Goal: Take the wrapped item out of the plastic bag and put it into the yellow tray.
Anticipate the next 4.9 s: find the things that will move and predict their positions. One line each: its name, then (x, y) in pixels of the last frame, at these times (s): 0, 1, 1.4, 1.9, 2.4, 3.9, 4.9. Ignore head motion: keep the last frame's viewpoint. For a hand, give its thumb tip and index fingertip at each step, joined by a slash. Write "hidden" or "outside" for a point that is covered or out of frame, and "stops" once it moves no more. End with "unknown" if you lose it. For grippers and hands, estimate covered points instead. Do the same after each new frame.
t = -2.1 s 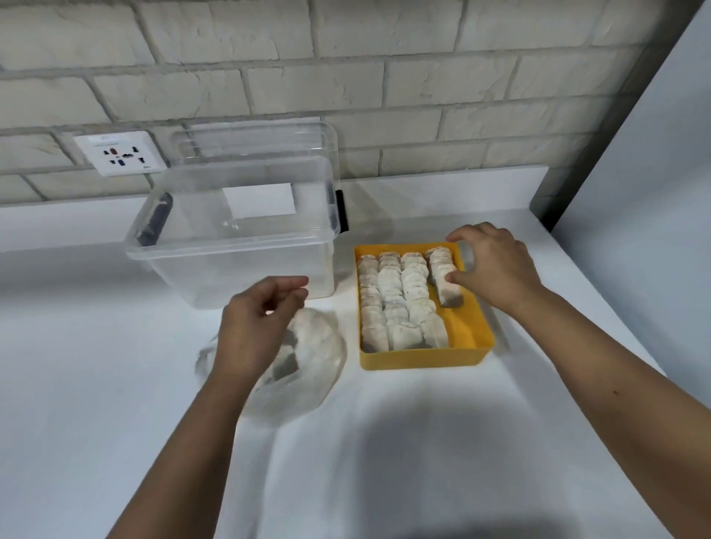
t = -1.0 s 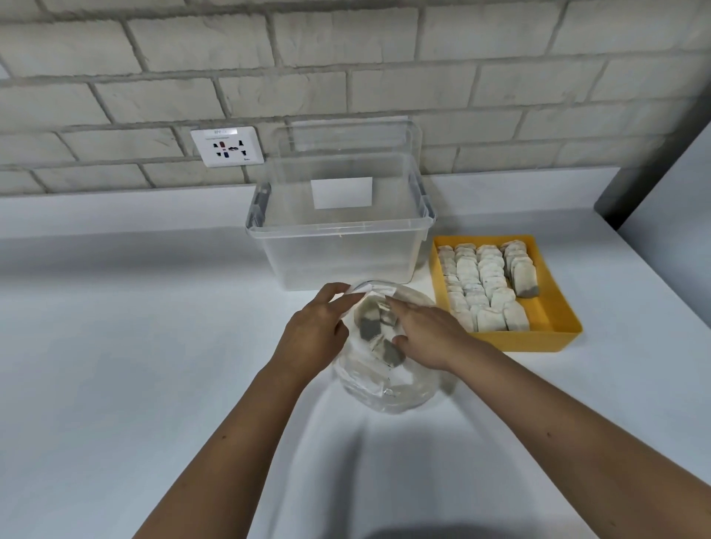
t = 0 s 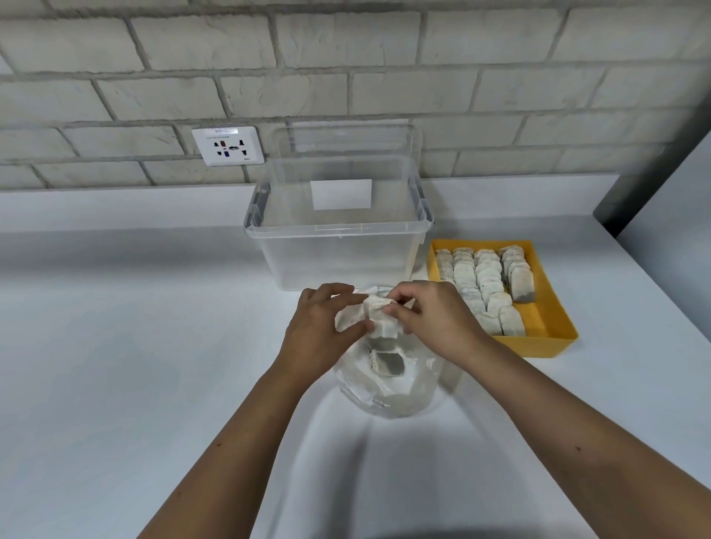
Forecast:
white tea bag: hidden (366, 369) (413, 346) (541, 309) (525, 296) hidden (527, 292)
white tea bag: (381, 316) (356, 329) (388, 293) (471, 293) (480, 292) (499, 292) (533, 306)
left hand: (370, 320)/(365, 294) (351, 316)/(343, 323) (381, 291)/(378, 302) (465, 288)/(460, 298) (473, 287)/(471, 294) (492, 291)/(492, 286) (479, 288)/(465, 309)
right hand: (383, 307)/(386, 308) (372, 366)/(379, 367) (421, 339)/(424, 343) (547, 296)/(547, 297) (531, 274)/(529, 279) (502, 291)/(513, 286) (526, 288)/(533, 281)

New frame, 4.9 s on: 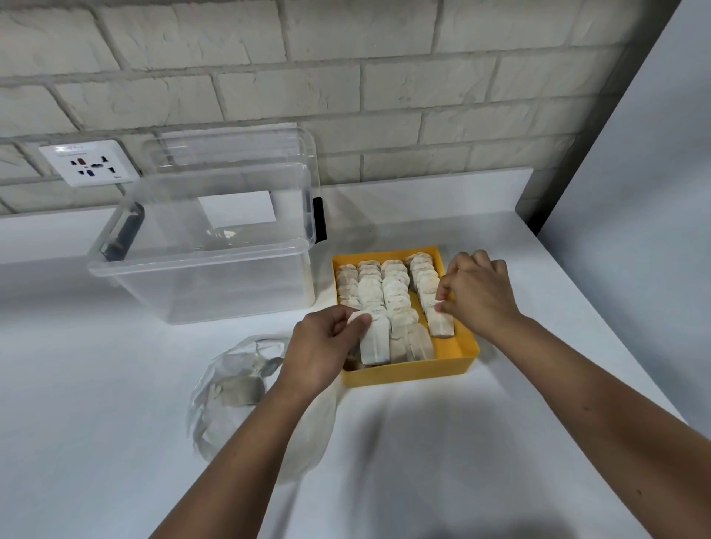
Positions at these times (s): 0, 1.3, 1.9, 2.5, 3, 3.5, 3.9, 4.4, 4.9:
white tea bag: (374, 338) (445, 336) (438, 322) (439, 320) (439, 319) hidden hidden hidden hidden
white tea bag: hidden (366, 324) (370, 328) (392, 336) (447, 336) (442, 331) (439, 332) stops
white tea bag: (239, 391) (239, 391) (239, 391) (239, 391) (239, 391) (239, 391) (239, 391) (245, 399) (249, 348)
left hand: (365, 312)/(356, 335) (356, 301)/(366, 304) (364, 310)/(369, 316) (385, 315)/(386, 323) (340, 324)/(335, 312) (343, 322)/(337, 314) (232, 330)/(241, 324) (205, 394)/(236, 362) (210, 369)/(217, 351)
right hand: (431, 301)/(439, 292) (440, 318)/(445, 313) (444, 296)/(445, 287) (394, 315)/(399, 303) (440, 325)/(447, 318) (442, 312)/(441, 296) (378, 338)/(373, 321) (242, 423)/(242, 381) (245, 354)/(246, 352)

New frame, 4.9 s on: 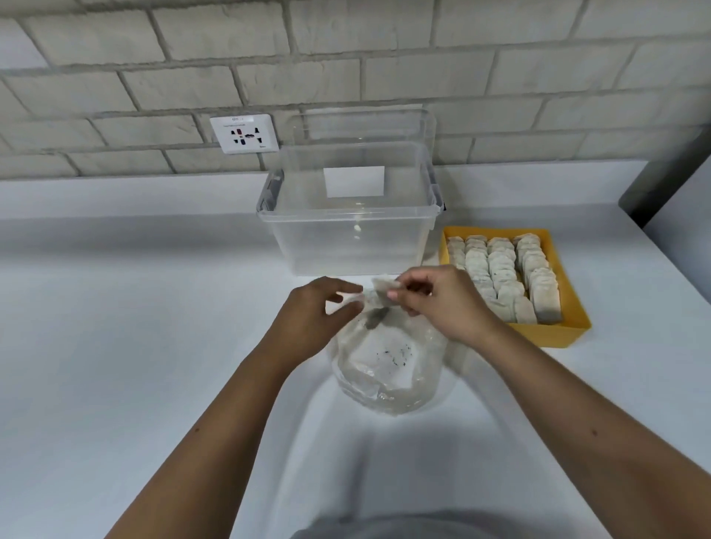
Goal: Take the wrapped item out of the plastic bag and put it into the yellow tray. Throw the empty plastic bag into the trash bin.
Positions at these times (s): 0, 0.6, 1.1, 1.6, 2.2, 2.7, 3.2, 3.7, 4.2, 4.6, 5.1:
white tea bag: (387, 292) (363, 311) (359, 315) (380, 316) (472, 293) (479, 289) (485, 290) (546, 282) (546, 313) (537, 242) (537, 242)
white tea bag: (377, 318) (379, 330) (382, 340) (400, 324) (530, 294) (558, 317) (557, 311) (567, 310) hidden hidden hidden
left hand: (359, 304)/(363, 291) (355, 303)/(355, 307) (348, 304)/(349, 312) (378, 297)/(383, 315) (470, 286)/(464, 301) (479, 278)/(480, 291) (488, 281)/(487, 291) (490, 275)/(493, 282) (465, 279)/(464, 285) (468, 287)/(442, 259) (461, 288)/(462, 274)
right hand: (389, 295)/(390, 293) (378, 348)/(368, 320) (382, 341)/(377, 337) (408, 307)/(403, 292) (542, 279)/(544, 281) (561, 306)/(558, 305) (545, 293)/(543, 273) (562, 276)/(563, 275) (555, 300)/(556, 294) (556, 291)/(567, 252) (584, 285)/(565, 274)

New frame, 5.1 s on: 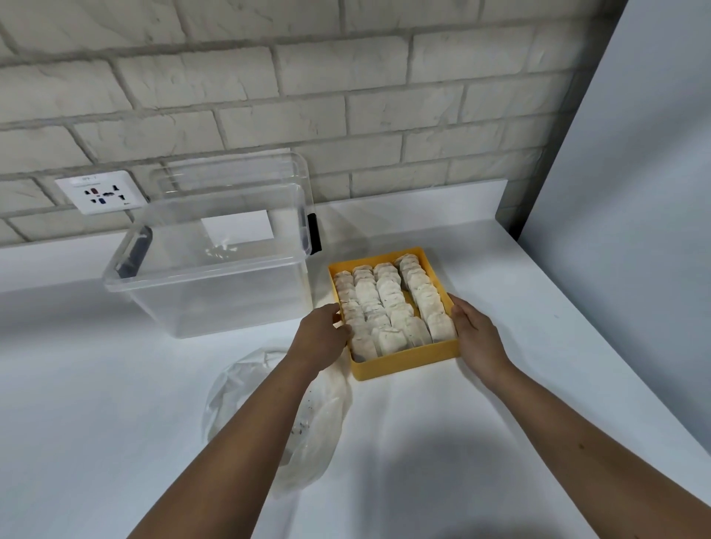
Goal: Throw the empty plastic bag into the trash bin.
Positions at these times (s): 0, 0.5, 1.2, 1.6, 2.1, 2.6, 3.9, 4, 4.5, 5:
clear plastic bag: (280, 419) (280, 419) (280, 419) (280, 419) (280, 419) (293, 436) (269, 393) (266, 387) (295, 417) (422, 486)
yellow tray: (393, 313) (393, 286) (382, 263) (380, 258) stops
left hand: (345, 327)/(349, 310) (344, 298)/(344, 289) (336, 267)/(337, 258) (333, 259)/(335, 252) (354, 262)/(336, 253) (265, 398)/(247, 380) (183, 406)/(212, 405) (182, 410)/(211, 398) (210, 403)/(228, 382) (371, 435)/(366, 438)
right hand: (457, 305)/(444, 295) (452, 279)/(441, 271) (437, 255)/(427, 249) (434, 249)/(425, 244) (413, 263)/(427, 239) (308, 387)/(315, 363) (327, 323)/(316, 311) (315, 332)/(313, 316) (390, 392)/(375, 367) (556, 484)/(498, 431)

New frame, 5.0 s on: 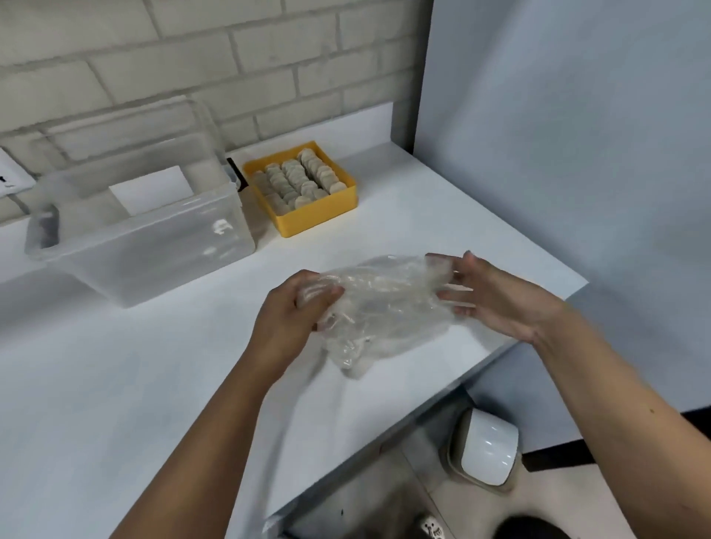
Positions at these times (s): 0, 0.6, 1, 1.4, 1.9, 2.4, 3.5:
clear plastic bag: (383, 311) (613, 396) (584, 479) (524, 480) (513, 484) (496, 473) (464, 458)
white trash bin lid: (489, 447) (489, 447) (489, 447) (489, 447) (498, 439) (498, 433) (498, 433)
left hand: (339, 286)/(336, 292) (550, 383)/(542, 378) (509, 449)/(504, 428) (490, 444)/(483, 430) (487, 437)/(494, 404) (481, 436)/(495, 408) (479, 432)/(493, 406)
right hand: (457, 253)/(424, 262) (678, 357)/(666, 349) (615, 453)/(614, 435) (547, 473)/(551, 462) (529, 484)/(533, 469) (507, 480)/(508, 460) (478, 473)/(475, 458)

